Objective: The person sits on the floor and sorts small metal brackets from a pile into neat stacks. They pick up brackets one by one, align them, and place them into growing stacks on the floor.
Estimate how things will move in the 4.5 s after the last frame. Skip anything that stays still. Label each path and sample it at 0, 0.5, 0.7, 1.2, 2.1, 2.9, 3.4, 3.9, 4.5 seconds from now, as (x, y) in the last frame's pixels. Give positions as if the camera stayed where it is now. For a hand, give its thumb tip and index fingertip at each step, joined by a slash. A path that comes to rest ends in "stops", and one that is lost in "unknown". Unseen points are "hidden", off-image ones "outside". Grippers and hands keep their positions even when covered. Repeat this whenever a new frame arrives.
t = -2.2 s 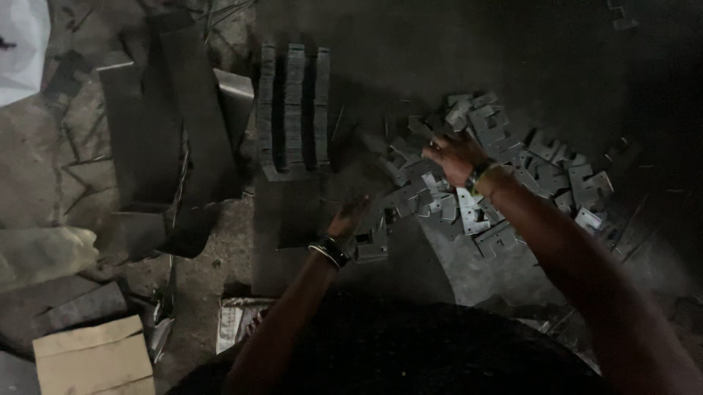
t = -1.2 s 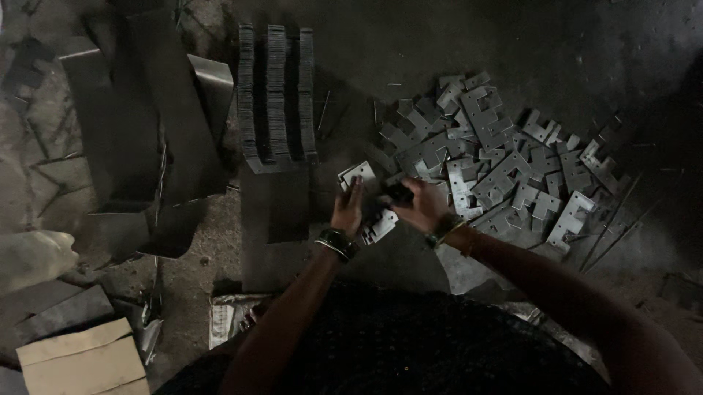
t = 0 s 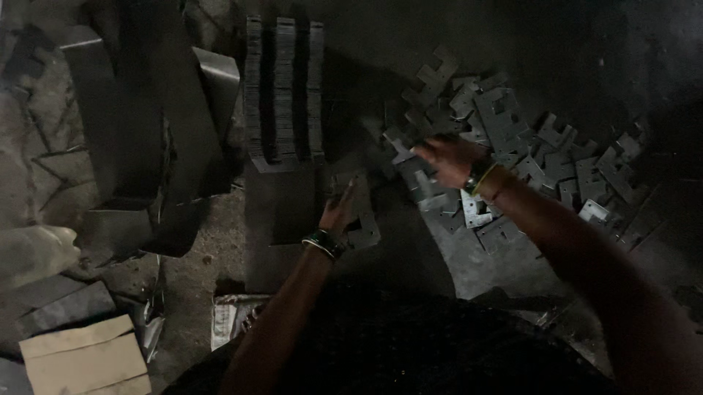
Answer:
stack of E-shaped metal brackets: (356, 211) (354, 204) (352, 205) (350, 210) (351, 202) (335, 201) (331, 210) (350, 221) (350, 217)
left hand: (348, 187)/(342, 188) (355, 210)/(355, 173) (342, 187)/(347, 183) (345, 186)/(334, 193) (337, 187)/(341, 185) (322, 185)/(317, 193) (310, 188)/(321, 168) (323, 185)/(339, 188) (336, 195)/(346, 191)
right hand: (434, 172)/(413, 146) (408, 198)/(406, 186) (406, 186)/(390, 166) (399, 160)/(393, 139) (410, 160)/(400, 131) (362, 197)/(350, 188) (384, 180)/(381, 172) (413, 181)/(405, 177) (404, 189)/(398, 170)

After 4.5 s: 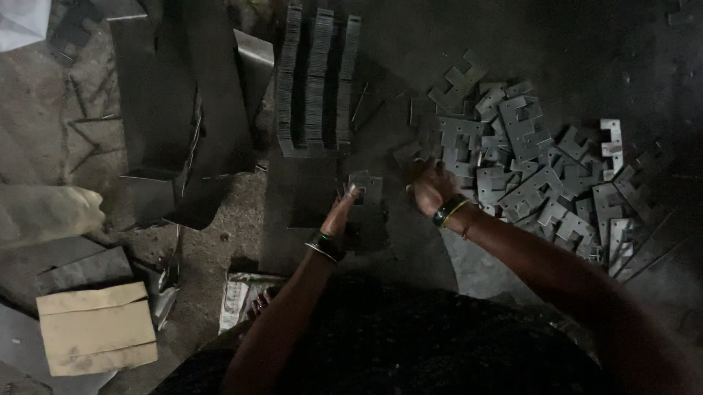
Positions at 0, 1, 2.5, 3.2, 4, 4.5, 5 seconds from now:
left hand: (355, 186)/(364, 183) (362, 191)/(359, 186) (357, 193)/(367, 187) (332, 183)/(337, 171) (356, 196)/(363, 197) (348, 182)/(369, 182) (362, 201)/(348, 191)
right hand: (423, 186)/(419, 166) (451, 169)/(452, 144) (461, 205)/(480, 195) (407, 201)/(412, 185) (454, 142)/(452, 112) (432, 172)/(434, 156) (426, 201)/(427, 179)

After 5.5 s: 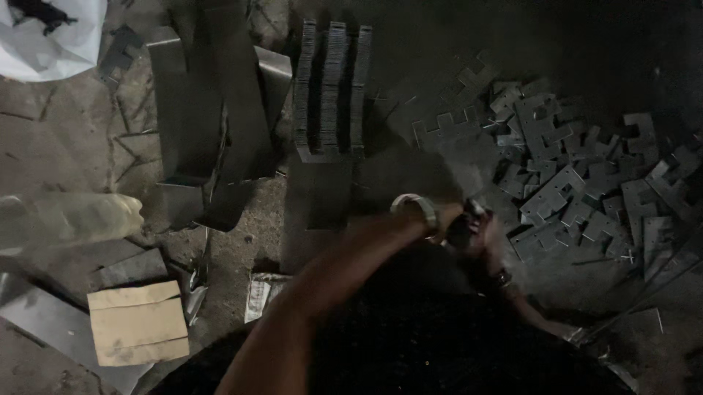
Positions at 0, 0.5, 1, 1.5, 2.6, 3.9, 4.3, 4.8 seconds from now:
stack of E-shaped metal brackets: (459, 225) (443, 209) (457, 219) (472, 225) (348, 155) (398, 149) stops
stack of E-shaped metal brackets: hidden hidden hidden hidden hidden (449, 72) (477, 68) (479, 77)
left hand: (448, 225)/(455, 187) (408, 187)/(402, 174) (414, 193)/(413, 175) (429, 234)/(446, 203) (330, 179)/(325, 137) (451, 91)/(440, 71) (468, 77)/(456, 58) (478, 92)/(464, 59)
right hand: (441, 241)/(464, 209) (441, 237)/(464, 207) (445, 242)/(473, 218) (464, 240)/(482, 216) (458, 244)/(474, 223) (525, 165)/(552, 133) (622, 199)/(622, 168) (572, 236)/(585, 212)

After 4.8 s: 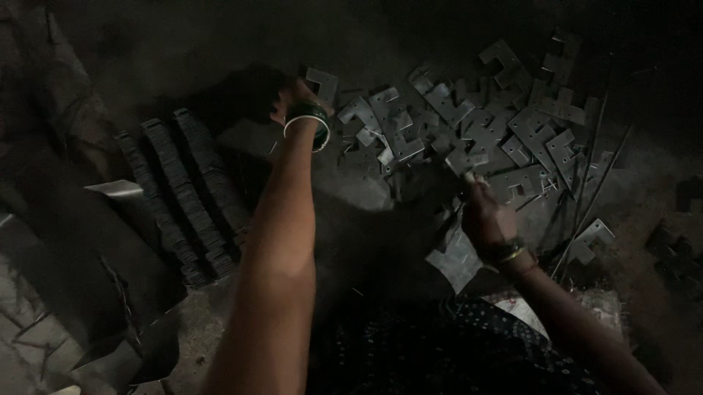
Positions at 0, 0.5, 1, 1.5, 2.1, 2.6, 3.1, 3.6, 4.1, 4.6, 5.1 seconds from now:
stack of E-shaped metal brackets: (319, 93) (320, 90) (337, 173) (375, 207) (366, 224) (381, 241) (378, 229) (374, 221) (368, 229) (360, 232) (364, 240)
left hand: (326, 108)/(296, 84) (327, 109)/(286, 81) (343, 170)/(329, 164) (367, 222)/(387, 199) (372, 227)/(377, 218) (384, 230)/(380, 214) (375, 223)/(379, 210) (336, 208)/(359, 202) (341, 217)/(335, 198) (333, 210)/(344, 206) (343, 215)/(356, 214)
right hand: (473, 201)/(470, 176) (466, 208)/(461, 182) (485, 185)/(487, 161) (448, 184)/(422, 170) (445, 200)/(445, 189) (480, 197)/(497, 179) (493, 183)/(504, 153) (391, 232)/(379, 222) (448, 225)/(427, 210) (445, 228)/(430, 203) (444, 228)/(433, 204)

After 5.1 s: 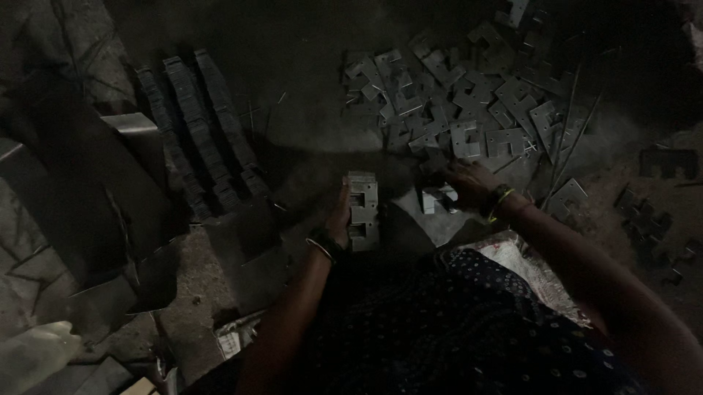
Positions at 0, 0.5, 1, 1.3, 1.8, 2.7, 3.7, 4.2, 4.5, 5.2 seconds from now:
stack of E-shaped metal brackets: (364, 210) (370, 203) (360, 203) (350, 207) (349, 216) (351, 208) (324, 213) (326, 216) (309, 219) (322, 217)
small black magnet: hidden hidden hidden hidden hidden hidden (416, 91) (388, 168) (387, 160) (387, 144)
left hand: (345, 181)/(357, 185) (341, 176)/(357, 186) (332, 186)/(348, 188) (327, 192)/(345, 187) (364, 222)/(349, 193) (325, 188)/(344, 190) (307, 205)/(322, 204) (303, 203)/(317, 203) (291, 208)/(304, 196) (285, 209)/(291, 200)
right hand: (443, 202)/(434, 178) (425, 192)/(423, 179) (423, 175)/(416, 162) (419, 149)/(410, 122) (416, 160)/(420, 117) (458, 161)/(478, 138) (400, 104)/(414, 88) (374, 168)/(377, 161) (349, 173)/(357, 143) (379, 150)/(381, 113)

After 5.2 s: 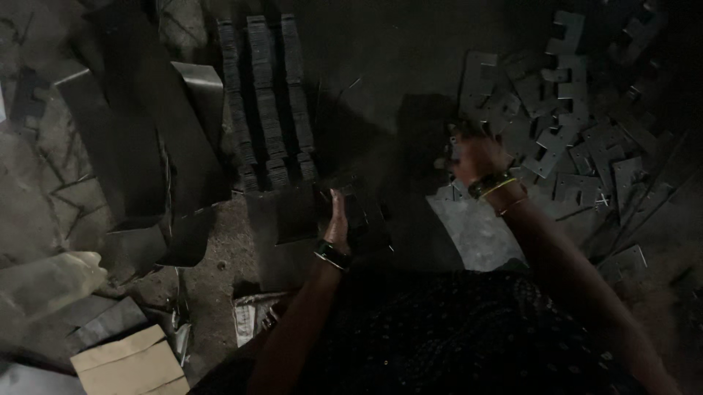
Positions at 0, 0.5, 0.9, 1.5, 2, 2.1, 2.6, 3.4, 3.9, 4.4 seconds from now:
small black magnet: (454, 160) (455, 150) (440, 176) (418, 213) (424, 191) (427, 174) (433, 171) (442, 168) (447, 176) hidden
left hand: (331, 199)/(335, 191) (332, 192)/(337, 187) (333, 191)/(364, 187) (335, 189)/(353, 189) (327, 189)/(358, 186) (322, 190)/(357, 185) (329, 198)/(352, 195) (350, 202)/(358, 197) (367, 206)/(363, 195) (348, 204)/(359, 201)
right hand: (440, 163)/(451, 127) (437, 164)/(446, 137) (402, 219)/(397, 201) (403, 228)/(401, 213) (408, 201)/(414, 179) (419, 185)/(424, 165) (435, 160)/(453, 123) (427, 178)/(431, 170) (441, 185)/(435, 172) (442, 163)/(427, 131)

